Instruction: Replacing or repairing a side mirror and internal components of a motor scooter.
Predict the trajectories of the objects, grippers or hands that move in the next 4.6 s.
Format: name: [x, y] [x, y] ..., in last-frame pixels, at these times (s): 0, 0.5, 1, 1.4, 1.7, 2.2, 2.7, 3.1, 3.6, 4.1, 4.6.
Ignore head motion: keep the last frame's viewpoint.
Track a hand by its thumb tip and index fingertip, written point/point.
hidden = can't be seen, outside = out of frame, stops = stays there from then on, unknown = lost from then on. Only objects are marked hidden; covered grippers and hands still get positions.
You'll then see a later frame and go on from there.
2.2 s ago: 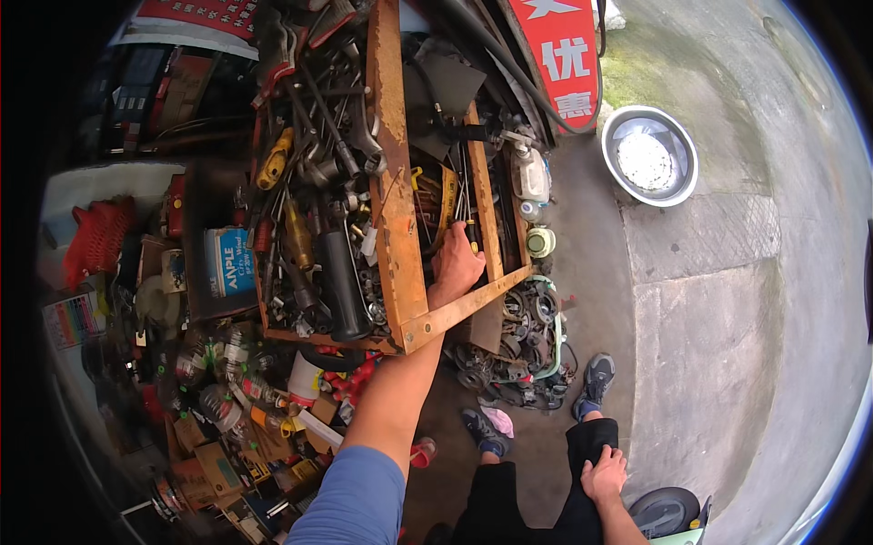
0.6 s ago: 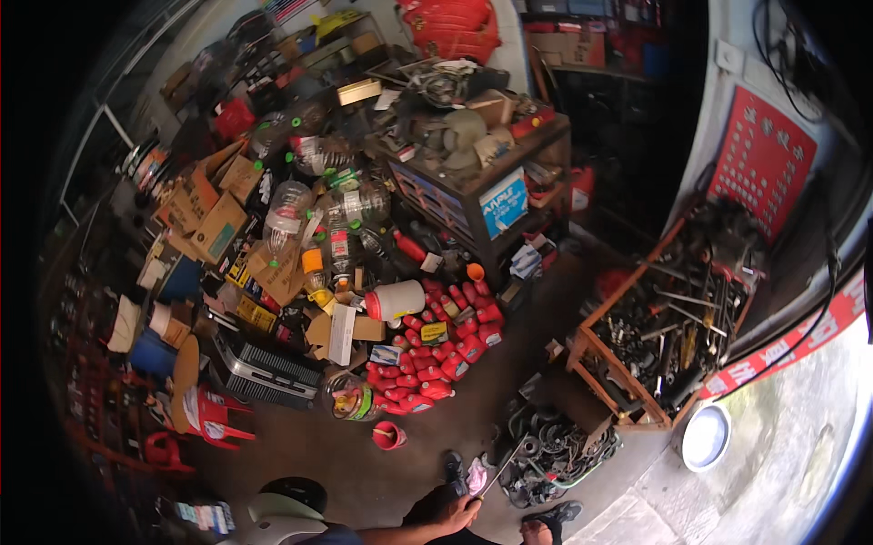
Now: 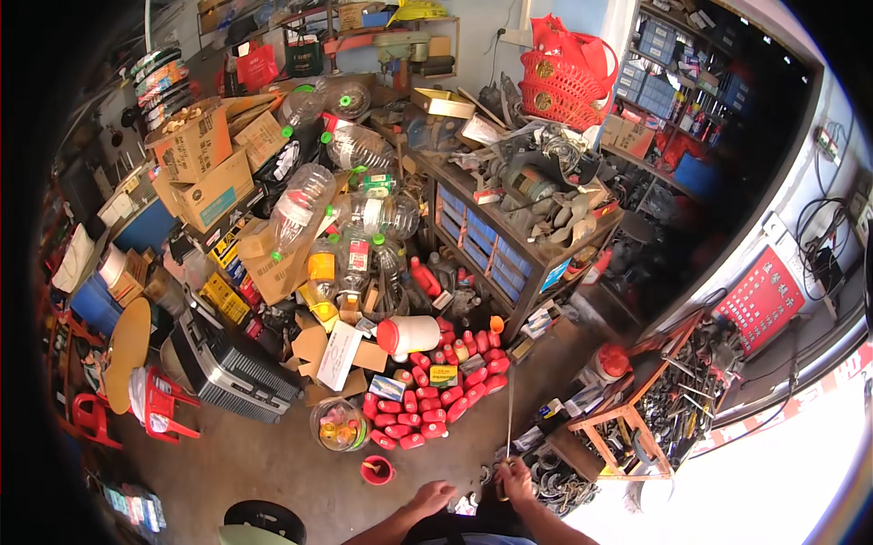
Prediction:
long screwdriver with black and yellow handle: [509, 443] [510, 214] [519, 159] [523, 162] [524, 163] [539, 163] [391, 302] [322, 433] [269, 452] [278, 436] hidden
rectangular gold metal tin: [442, 102] [442, 102] [442, 102] [443, 104] [436, 107] [361, 227] [360, 443] [327, 468] [294, 481] [296, 454] [297, 445]
left hand: [456, 493]/[454, 490] [404, 442]/[402, 437] [397, 201]/[395, 193] [432, 115]/[424, 103] [422, 117]/[416, 109] [363, 273]/[353, 272] [377, 475]/[364, 477] [344, 514]/[332, 512] outside outside outside
right hand: [501, 466]/[503, 462] [517, 253]/[526, 245] [521, 182]/[528, 180] [523, 185]/[530, 187] [523, 187]/[529, 189] [531, 182]/[543, 184] [416, 331]/[425, 331] [345, 435]/[357, 438] [305, 460]/[310, 460] [298, 436]/[304, 437] [290, 434]/[295, 429]

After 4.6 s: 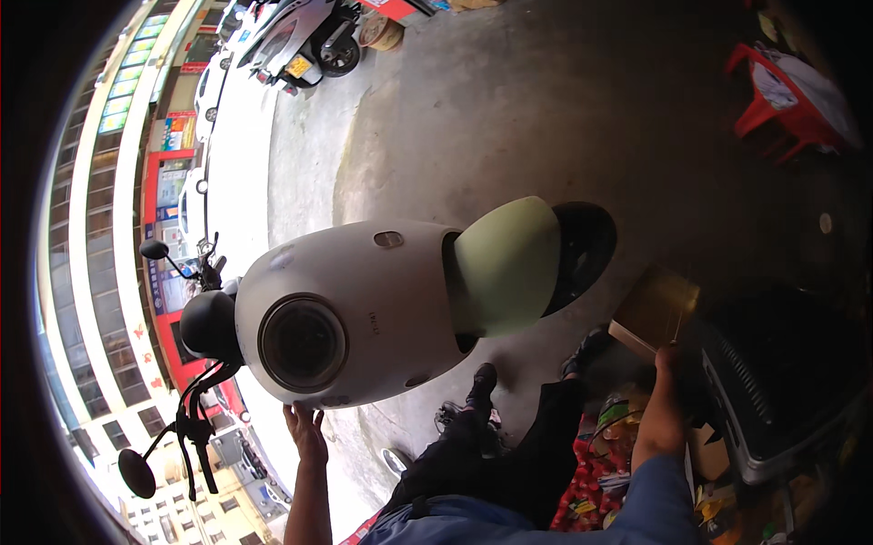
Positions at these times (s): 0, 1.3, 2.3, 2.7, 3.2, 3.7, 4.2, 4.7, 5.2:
long screwdriver with black and yellow handle: hidden [561, 420] [329, 424] [299, 407] [304, 449] [349, 455] [383, 460] [356, 449] [389, 454]
rectangular gold metal tin: [655, 313] [618, 332] hidden hidden [637, 320] stops
cracked round side mirror with black stem: [136, 473] [136, 473] [136, 473] [136, 473] [136, 473] [132, 486] [127, 448] hidden hidden
left hand: [290, 406]/[289, 396] [335, 410]/[340, 395] [317, 420]/[320, 408] [295, 398]/[298, 388] [285, 423]/[288, 416] [189, 431]/[174, 422] [184, 405]/[188, 401] [342, 449]/[358, 443] [379, 448]/[377, 443]
right hand: [666, 341]/[668, 346] [579, 408]/[567, 399] [333, 421]/[333, 413] [297, 416]/[300, 410] [302, 425]/[307, 421] [355, 460]/[353, 455] [396, 468]/[392, 462] [337, 440]/[351, 442] [354, 469]/[359, 467]

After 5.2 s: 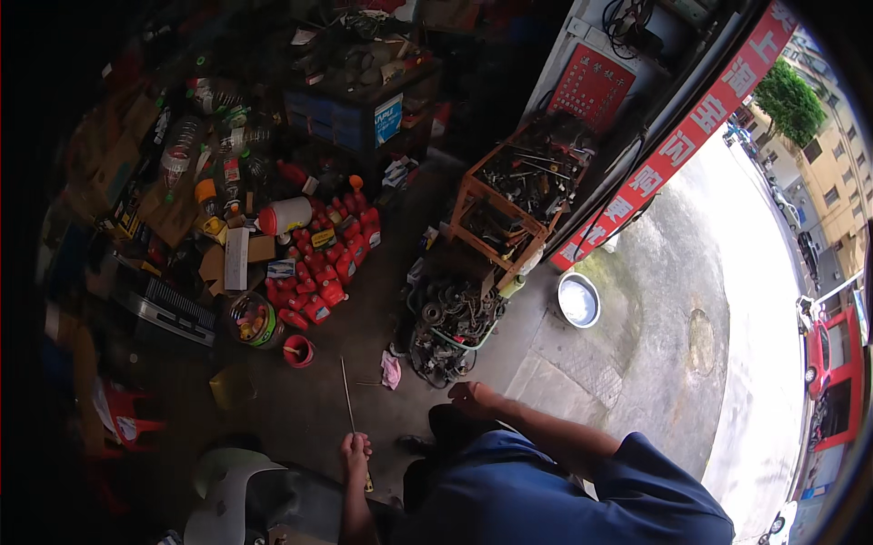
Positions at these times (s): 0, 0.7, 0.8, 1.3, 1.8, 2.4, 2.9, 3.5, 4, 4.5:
long screwdriver with black and yellow handle: [352, 422] [431, 401] [451, 392] [481, 388] [496, 405] [494, 401] [495, 406] [491, 370] [463, 433] outside
steel open-end wrench: hidden hidden hidden hidden hidden hidden [564, 191] [559, 183] [464, 336] [280, 493]
left hand: [358, 435]/[365, 439] [442, 411]/[448, 414] [460, 404]/[466, 407] [495, 401]/[498, 408] [511, 414]/[511, 418] [513, 411]/[513, 416] [513, 419]/[515, 422] [509, 387]/[510, 390] [483, 432]/[487, 434] outside
right hand: [453, 404]/[451, 402] [550, 277]/[544, 279] [557, 262]/[551, 264] [567, 197]/[565, 201] [562, 191]/[563, 198] [553, 201]/[557, 200] [577, 184]/[572, 189] [573, 186]/[573, 191] [484, 336]/[476, 338] [293, 485]/[291, 478]

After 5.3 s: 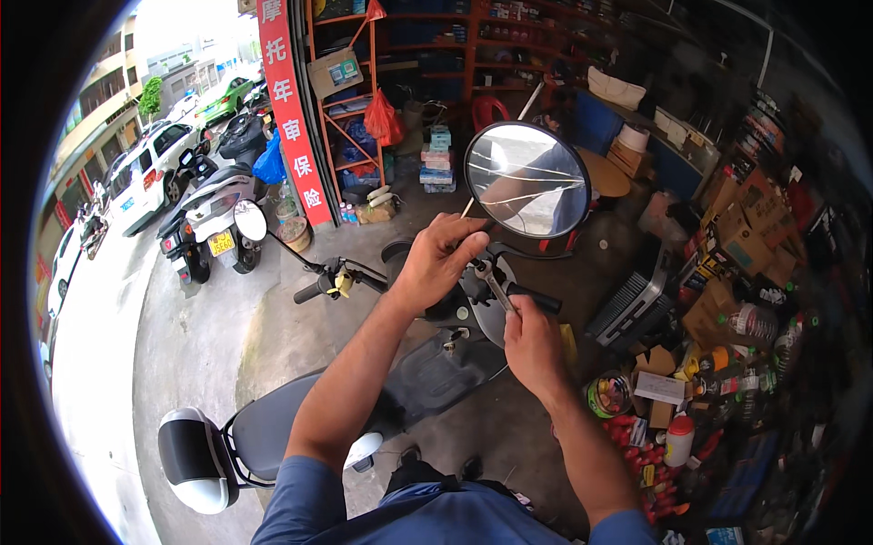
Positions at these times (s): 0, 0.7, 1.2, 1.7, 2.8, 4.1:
long screwdriver with black and yellow handle: [469, 207] hidden hidden [434, 223] [559, 395] [611, 293]
steel open-end wrench: [502, 297] [516, 294] [518, 271] [541, 293] hidden [620, 289]
cracked round side mirror with black stem: [527, 180] [549, 191] [528, 171] [464, 128] [345, 312] [368, 256]
left hand: [483, 238]/[484, 224] [499, 237]/[488, 256] [490, 231]/[484, 261] [442, 222]/[454, 225] [441, 276]/[442, 274] [468, 253]/[472, 247]
right hand: [513, 312]/[514, 303] [544, 288]/[548, 287] [588, 236]/[571, 232] [569, 236]/[557, 245] [519, 431]/[519, 431] [580, 294]/[576, 292]

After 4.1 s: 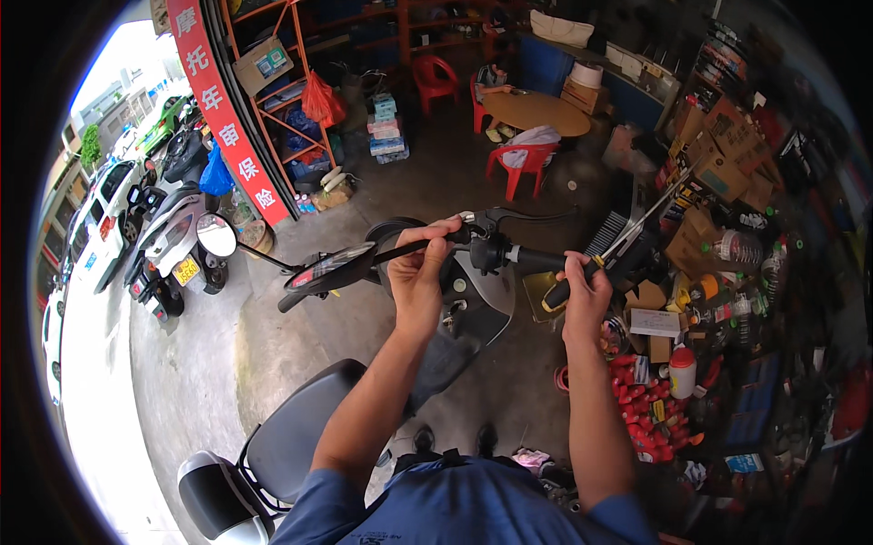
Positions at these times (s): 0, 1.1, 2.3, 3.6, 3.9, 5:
long screwdriver with black and yellow handle: [607, 253] [602, 224] [602, 212] [610, 217] [611, 217] [606, 227]
steel open-end wrench: [617, 248] hidden hidden [608, 205] [619, 207] [617, 223]
cracked round side mirror with black stem: [329, 271] [453, 216] [563, 106] [577, 106] [577, 106] [607, 163]
left hand: [442, 238]/[447, 230] [507, 203]/[511, 193] [547, 164]/[544, 177] [499, 291]/[496, 288] [535, 156]/[528, 141] [560, 183]/[553, 179]
right hand: [574, 258]/[568, 256] [586, 218]/[582, 223] [583, 218]/[575, 217] [595, 221]/[586, 221] stops

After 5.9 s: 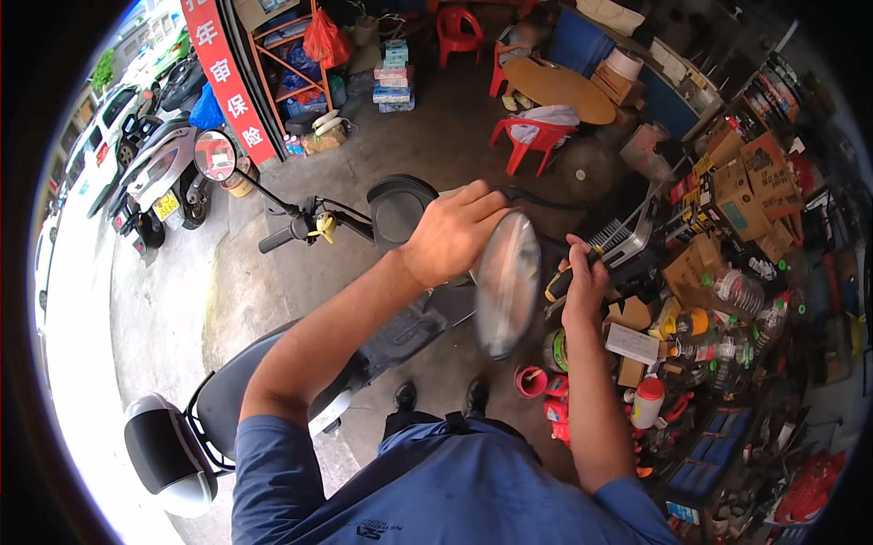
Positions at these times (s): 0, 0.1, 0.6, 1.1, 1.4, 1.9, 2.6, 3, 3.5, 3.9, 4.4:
long screwdriver with black and yellow handle: [595, 256] [567, 281] [600, 254] [598, 252] [554, 288] [603, 251] [599, 251] [596, 251] [593, 252] [596, 254] [558, 281]
steel open-end wrench: [621, 249] [622, 249] [626, 249] [623, 248] [621, 248] [618, 249] [617, 243] [619, 248] [623, 253] [627, 253] [648, 241]
cracked round side mirror with black stem: [509, 283] [617, 218] [406, 86] [382, 266] [590, 241] [404, 90] [396, 266] [558, 267] [432, 66] [380, 240] [597, 221]
left hand: [502, 234]/[508, 221] [548, 213]/[537, 202] [469, 145]/[477, 135] [482, 221]/[486, 212] [529, 217]/[528, 200] [474, 137]/[489, 133] [491, 218]/[494, 216] [505, 221]/[516, 203] [473, 125]/[489, 136] [478, 207]/[482, 200] [528, 211]/[521, 196]

